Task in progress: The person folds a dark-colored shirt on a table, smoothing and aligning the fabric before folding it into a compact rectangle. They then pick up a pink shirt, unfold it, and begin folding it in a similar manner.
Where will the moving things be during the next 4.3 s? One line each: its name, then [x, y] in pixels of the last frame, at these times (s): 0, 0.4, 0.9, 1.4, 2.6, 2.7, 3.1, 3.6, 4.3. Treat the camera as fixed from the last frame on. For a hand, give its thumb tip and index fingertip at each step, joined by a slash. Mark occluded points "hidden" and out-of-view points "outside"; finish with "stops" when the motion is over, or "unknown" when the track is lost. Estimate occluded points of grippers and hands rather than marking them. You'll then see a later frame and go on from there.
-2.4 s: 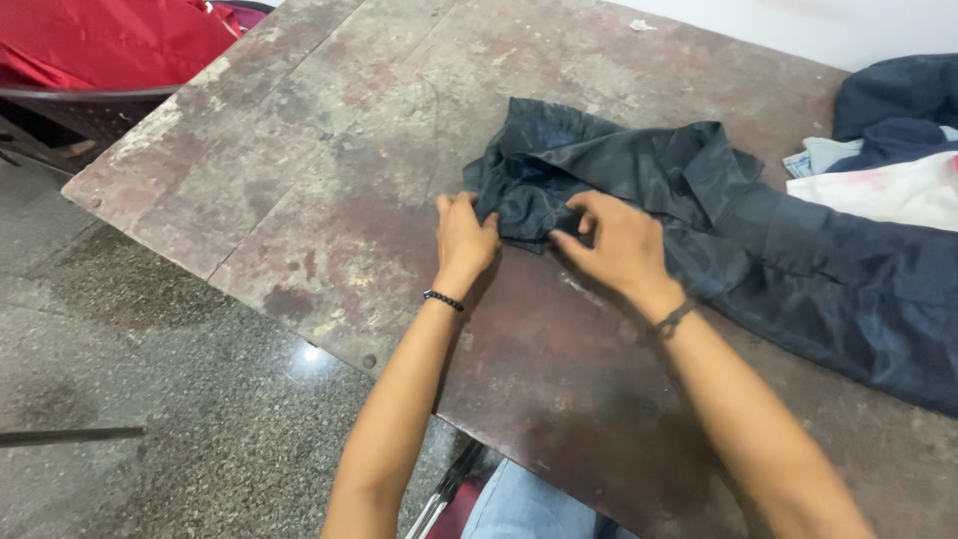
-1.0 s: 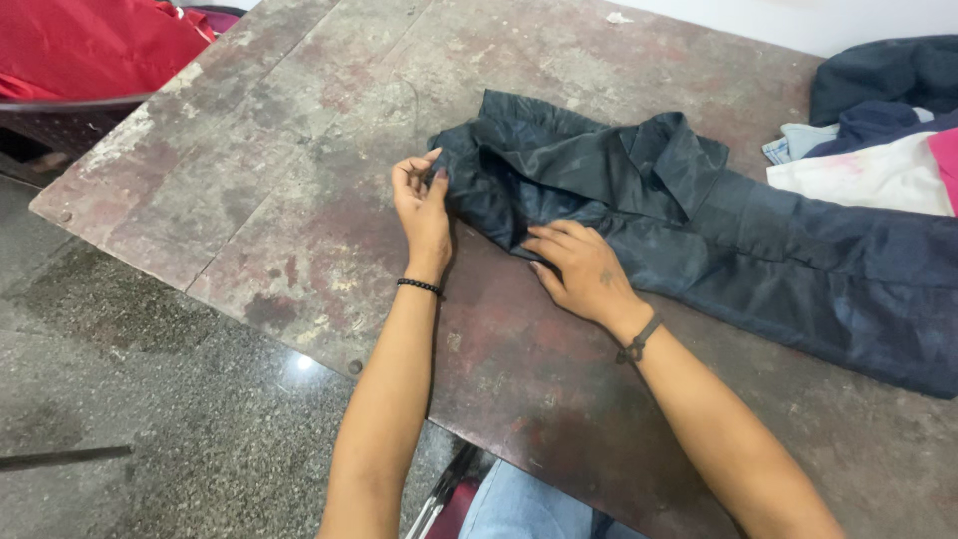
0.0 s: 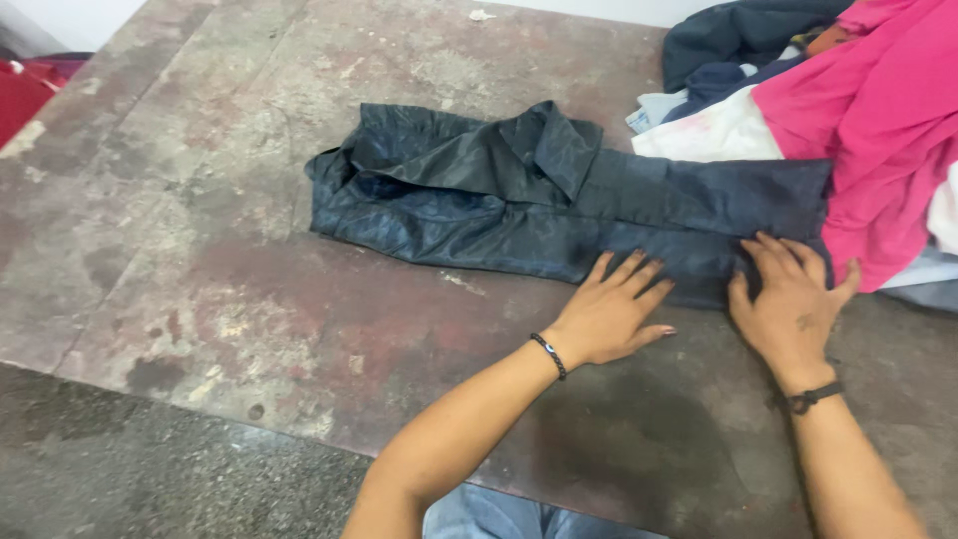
left hand: [669, 328]/[668, 277] [514, 190]/[514, 191] [519, 209]/[520, 204] [520, 206]/[511, 189] [634, 301]/[642, 247] [634, 302]/[638, 246] [630, 301]/[631, 238] [657, 276]/[624, 247] [698, 297]/[676, 231]
right hand: [734, 274]/[748, 249] [625, 207]/[626, 196] [577, 137]/[583, 132] [692, 195]/[710, 177] [672, 227]/[693, 212] [651, 237]/[668, 203] [718, 222]/[719, 213] [746, 260]/[789, 217] [812, 238]/[845, 253]

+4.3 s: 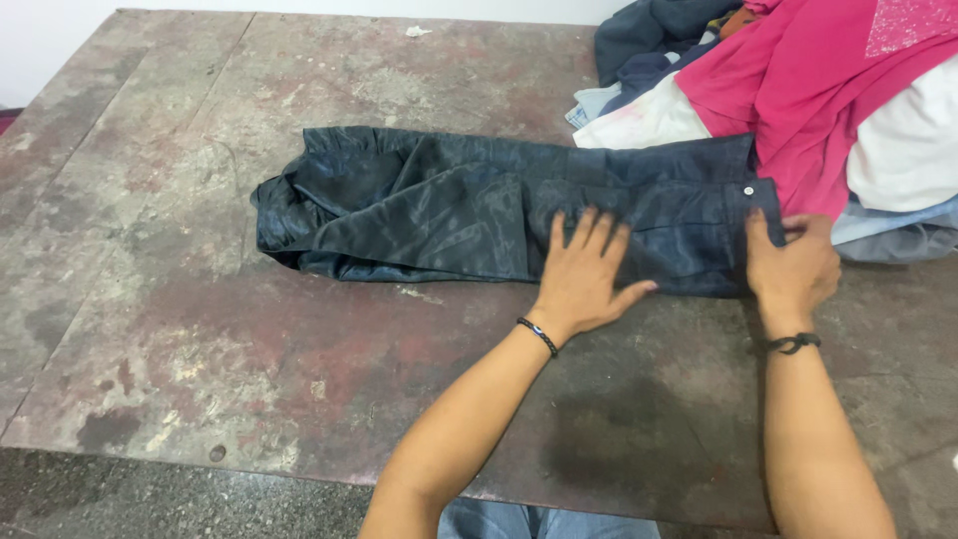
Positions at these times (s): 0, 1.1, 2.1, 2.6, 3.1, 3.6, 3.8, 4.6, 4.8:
dark collared shirt: [516, 207] [510, 210] [444, 222] [448, 205] [451, 212] [459, 213] [460, 212] [480, 223] [473, 205]
left hand: [649, 287]/[622, 226] [645, 296]/[638, 252] [490, 198]/[487, 183] [566, 249]/[572, 231] [569, 245]/[563, 221] [561, 235]/[541, 211] [563, 237]/[544, 218] [509, 178]/[517, 181] [451, 183]/[458, 177]
right hand: [750, 221]/[782, 232] [695, 238]/[737, 216] [585, 166]/[579, 154] [600, 213]/[611, 202] [602, 207]/[618, 208] [609, 194]/[620, 189] [607, 204]/[616, 185] [539, 210]/[521, 183] [540, 175]/[536, 157]

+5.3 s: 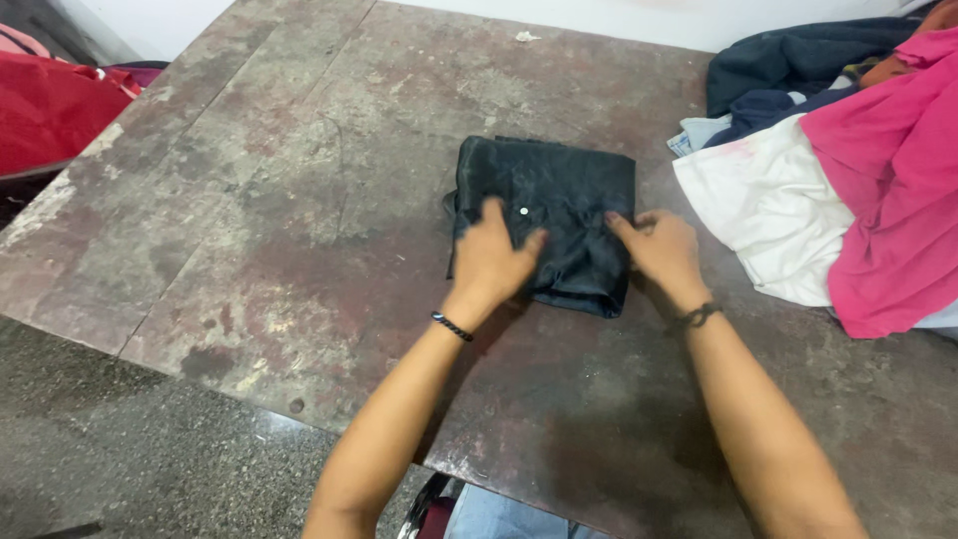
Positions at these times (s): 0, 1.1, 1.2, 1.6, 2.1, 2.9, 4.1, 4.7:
dark collared shirt: [545, 222] [571, 218] [568, 217] [564, 219] [554, 215] [548, 116] [546, 82] [544, 72]
left hand: [537, 230]/[495, 205] [469, 193]/[468, 189] [482, 189]/[470, 179] [557, 306]/[548, 241] [518, 281]/[544, 248] [548, 199]/[523, 164] [549, 172]/[525, 140] [556, 160]/[531, 121]
right hand: [613, 227]/[637, 232] [616, 239]/[611, 200] [596, 258]/[592, 216] [590, 287]/[591, 230] [592, 303]/[591, 267] [565, 214]/[579, 173] [560, 192]/[565, 156] [562, 168]/[578, 128]

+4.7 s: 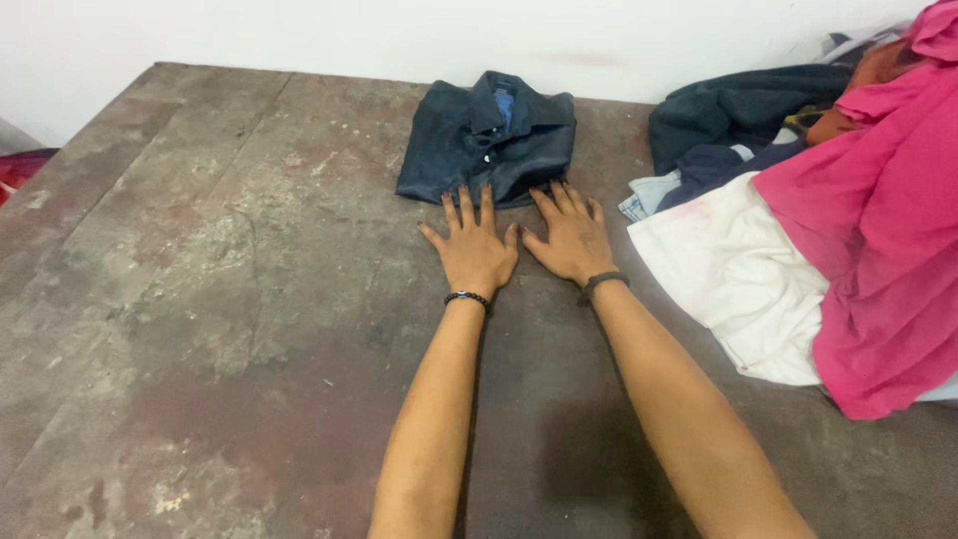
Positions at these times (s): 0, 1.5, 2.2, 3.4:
dark collared shirt: [489, 142] [545, 363] stops
pink T-shirt: [880, 232] [935, 206] [939, 207] [706, 291]
left hand: [515, 227]/[483, 185] [711, 394]/[733, 329] [745, 402]/[746, 326] [633, 352]/[654, 359]
right hand: [522, 233]/[536, 187] [805, 295]/[904, 263] [837, 295]/[853, 291] [753, 293]/[791, 285]

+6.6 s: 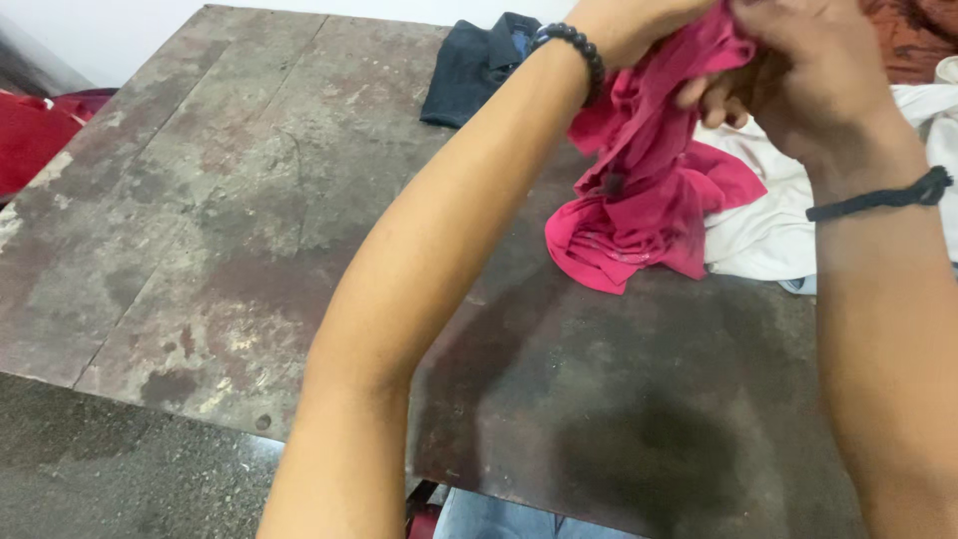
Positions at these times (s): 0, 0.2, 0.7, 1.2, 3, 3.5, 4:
pink T-shirt: [651, 157] [668, 160] [697, 122] [695, 123] [659, 143] [624, 135] [645, 131]
left hand: outside/[721, 11] [769, 17]/[752, 45] [633, 30]/[627, 19] [612, 98]/[600, 20] unknown
right hand: [756, 4]/[717, 55] outside outside outside [757, 16]/[761, 33] [665, 151]/[676, 67] [724, 107]/[725, 67]

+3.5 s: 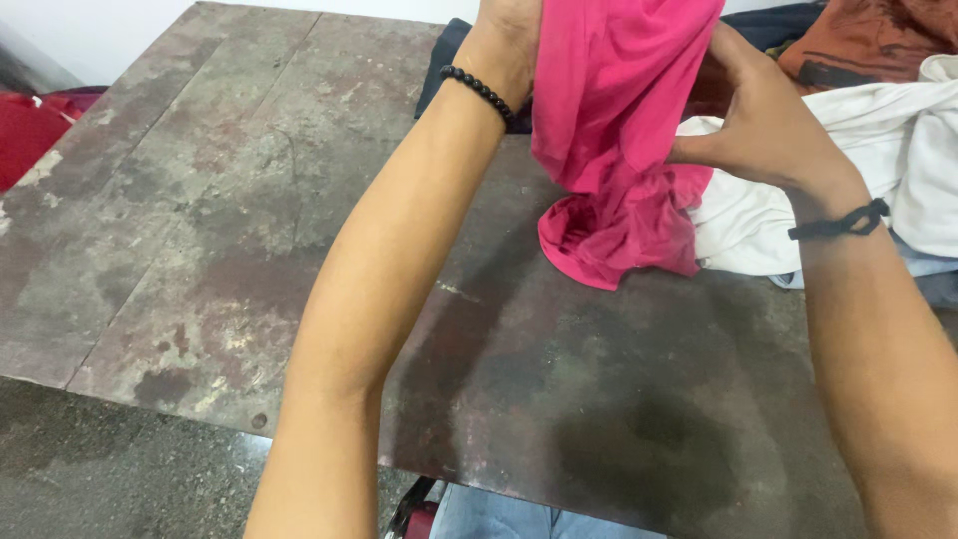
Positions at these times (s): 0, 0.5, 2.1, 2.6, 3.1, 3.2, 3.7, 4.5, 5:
pink T-shirt: [621, 127] [642, 123] [615, 128] [638, 156] [649, 184] [609, 221] [616, 314] [632, 199] [613, 194]
right hand: [662, 143]/[674, 57] [722, 97]/[724, 57] [699, 85]/[686, 67] [752, 30]/[762, 22] [720, 184]/[720, 127] [681, 224]/[690, 185] [703, 305]/[669, 285] [734, 331]/[706, 296] [732, 191]/[741, 185]

